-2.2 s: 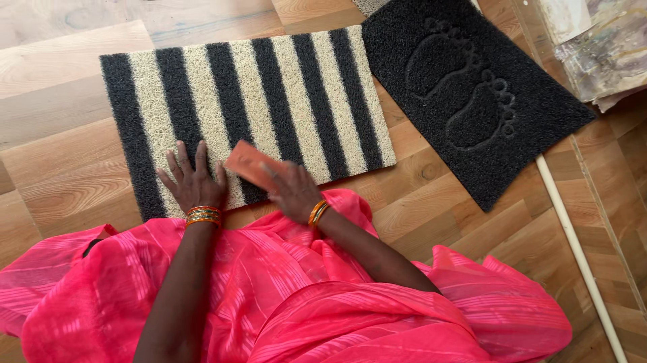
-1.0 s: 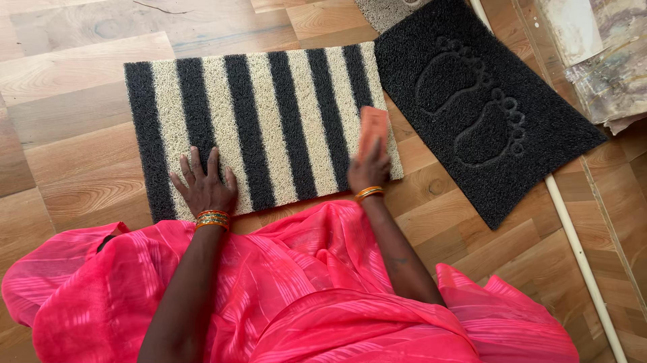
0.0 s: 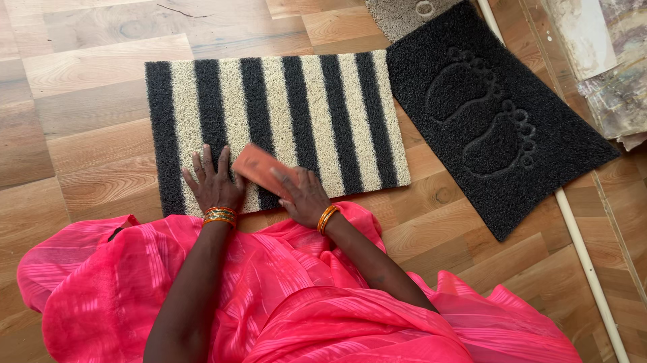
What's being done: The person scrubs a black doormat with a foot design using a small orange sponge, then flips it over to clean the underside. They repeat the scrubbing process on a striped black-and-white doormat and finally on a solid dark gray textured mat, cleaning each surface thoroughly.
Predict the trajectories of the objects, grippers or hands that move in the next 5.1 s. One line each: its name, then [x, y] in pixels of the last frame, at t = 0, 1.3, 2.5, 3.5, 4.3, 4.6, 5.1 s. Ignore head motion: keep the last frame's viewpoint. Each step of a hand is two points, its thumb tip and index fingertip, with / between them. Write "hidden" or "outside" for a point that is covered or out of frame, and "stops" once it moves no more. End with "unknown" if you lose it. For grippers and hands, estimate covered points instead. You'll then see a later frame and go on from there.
orange scrub brush: [266, 171] [348, 135] [369, 130] [332, 132] [311, 141] [309, 139] [280, 156]
right hand: [286, 197]/[282, 163] [337, 162]/[366, 140] [361, 156]/[389, 138] [329, 161]/[352, 143] [308, 173]/[334, 152] [315, 170]/[335, 146] [291, 188]/[312, 162]

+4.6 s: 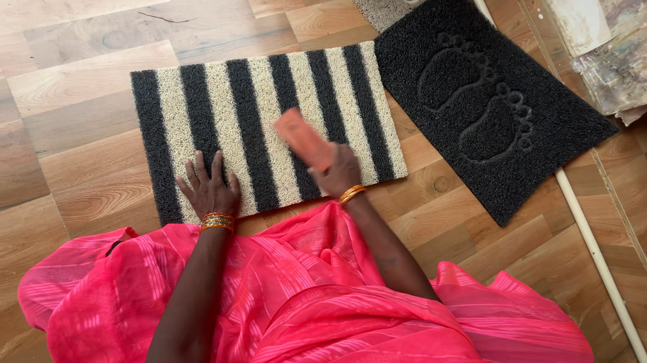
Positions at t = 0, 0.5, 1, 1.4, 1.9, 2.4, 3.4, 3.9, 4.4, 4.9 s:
orange scrub brush: [304, 141] [276, 159] [390, 124] [262, 169] [254, 168] [194, 163] [131, 177] [141, 177] [141, 174] [130, 165]
black-and-white striped doormat with dark gray rubber back: [273, 131] [273, 131] [273, 131] [273, 131] [273, 131] [273, 131] [269, 136] [271, 134] [270, 135] [281, 144]
left hand: [230, 174]/[217, 154] [231, 174]/[220, 154] [231, 176]/[219, 153] [226, 171]/[214, 154] [274, 179]/[250, 151] [217, 172]/[183, 148] [157, 178]/[101, 180] [156, 173]/[129, 186] [158, 175]/[130, 180] [142, 166]/[122, 161]
right hand: [312, 172]/[331, 146] [289, 191]/[308, 164] [372, 148]/[399, 148] [266, 204]/[296, 180] [319, 168]/[330, 149] [339, 159]/[356, 140] [362, 153]/[385, 141] [380, 153]/[401, 149] [374, 157]/[395, 142] [399, 137]/[412, 107]

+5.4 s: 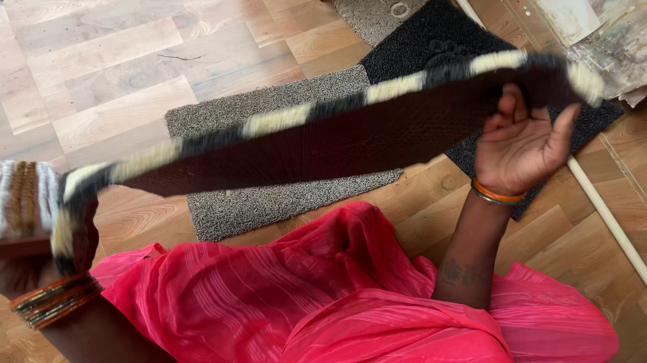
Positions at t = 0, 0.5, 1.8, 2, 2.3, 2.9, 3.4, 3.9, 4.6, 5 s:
orange scrub brush: [22, 217] [162, 173] [209, 212] [209, 194] [191, 179] [195, 196] [268, 165] [264, 157] [263, 158] [278, 159]
black-and-white striped doormat with dark gray rubber back: [323, 136] [296, 128] [295, 147] [306, 140] [302, 133] [290, 143] stops
left hand: outside/[15, 158] [174, 166]/[160, 173] [225, 216]/[205, 217] [225, 200]/[198, 194] [214, 190]/[182, 185] [217, 203]/[177, 201] [273, 178]/[262, 179] [298, 202]/[289, 196] outside outside
right hand: [572, 109]/[534, 87] [428, 118]/[428, 129] [392, 152]/[415, 145] [398, 161]/[420, 160] [399, 133]/[405, 123] [393, 159]/[410, 155] [281, 189]/[291, 155] [282, 198]/[279, 157] [259, 183]/[275, 137] [288, 180]/[283, 140]

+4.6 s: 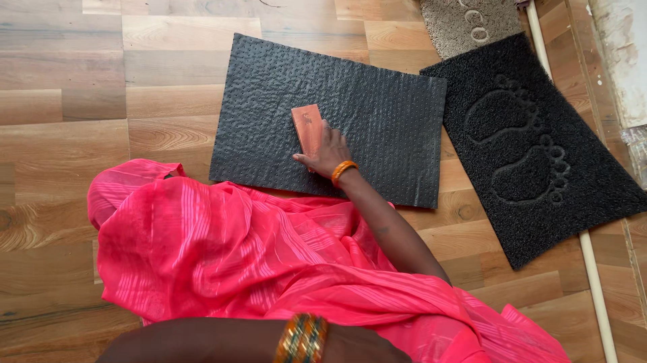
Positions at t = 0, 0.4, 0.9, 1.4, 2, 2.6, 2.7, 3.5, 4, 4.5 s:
orange scrub brush: [310, 135] [323, 141] [427, 142] [246, 90] [421, 158] [401, 160] [436, 179] [430, 142] [315, 158] [328, 157]
left hand: outside outside [275, 155]/[259, 131] [283, 178]/[254, 144] [282, 176]/[253, 141] [276, 189]/[252, 140] [276, 188]/[251, 142] [274, 188]/[245, 147] [291, 178]/[281, 149] [334, 177]/[336, 140]
right hand: [298, 158]/[328, 120] [325, 164]/[335, 125] [408, 148]/[447, 141] [250, 114]/[248, 84] [404, 165]/[432, 151] [386, 172]/[409, 150] [413, 185]/[444, 165] [408, 154]/[442, 133] [299, 185]/[331, 146] [352, 162]/[367, 143]

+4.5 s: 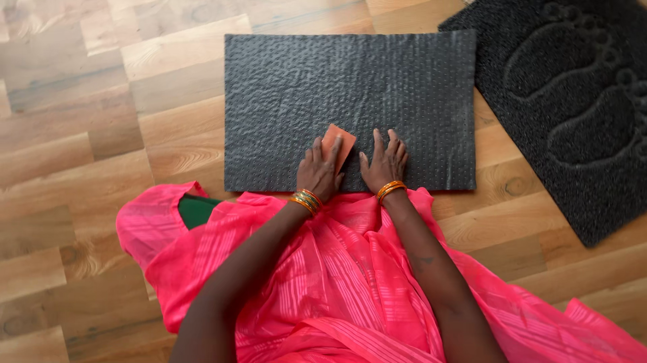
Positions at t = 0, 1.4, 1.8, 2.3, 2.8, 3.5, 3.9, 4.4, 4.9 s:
orange scrub brush: [333, 154] [184, 123] [301, 155] [304, 158] [252, 127] [276, 129] [259, 119] [332, 149] [314, 125]
left hand: [342, 174]/[337, 135] [207, 139]/[183, 104] [311, 172]/[311, 139] [309, 176]/[308, 147] [273, 143]/[248, 114] [290, 153]/[272, 124] [276, 135]/[254, 107] [328, 173]/[330, 146] [324, 168]/[302, 126]
right hand: [363, 154]/[378, 129] [360, 152]/[375, 129] [360, 152]/[374, 128] [361, 150]/[376, 130] [365, 149]/[379, 132] [369, 147]/[381, 132] [373, 147]/[383, 132] [377, 147]/[385, 133] [300, 136]/[330, 106]

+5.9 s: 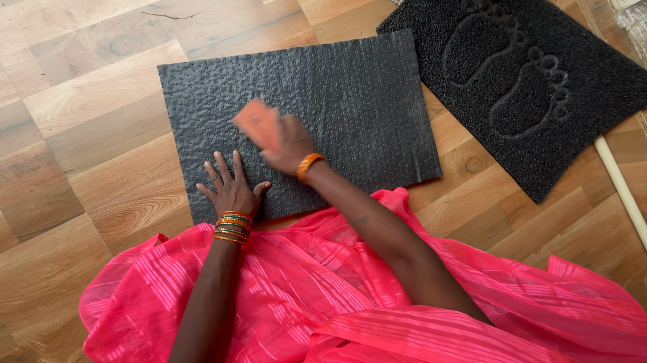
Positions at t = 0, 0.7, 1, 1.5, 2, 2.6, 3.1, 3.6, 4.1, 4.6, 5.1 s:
orange scrub brush: [264, 128] [437, 101] [340, 145] [413, 128] [295, 180] [394, 135] [334, 137] [275, 181] [375, 136] [262, 175] [237, 202]
left hand: [270, 182]/[234, 152] [271, 182]/[233, 154] [272, 183]/[233, 154] [268, 183]/[234, 155] [264, 186]/[234, 155] [264, 183]/[231, 156] [264, 185]/[230, 159] [253, 188]/[224, 159] [233, 186]/[220, 166] [188, 166]/[186, 162] [175, 165]/[173, 164]
right hand: [266, 153]/[277, 110] [416, 109]/[448, 89] [333, 170]/[341, 134] [398, 146]/[426, 123] [303, 211]/[305, 174] [372, 157]/[412, 135] [341, 168]/[351, 131] [289, 214]/[289, 170] [360, 164]/[389, 134] [281, 205]/[271, 172] [265, 225]/[244, 195]

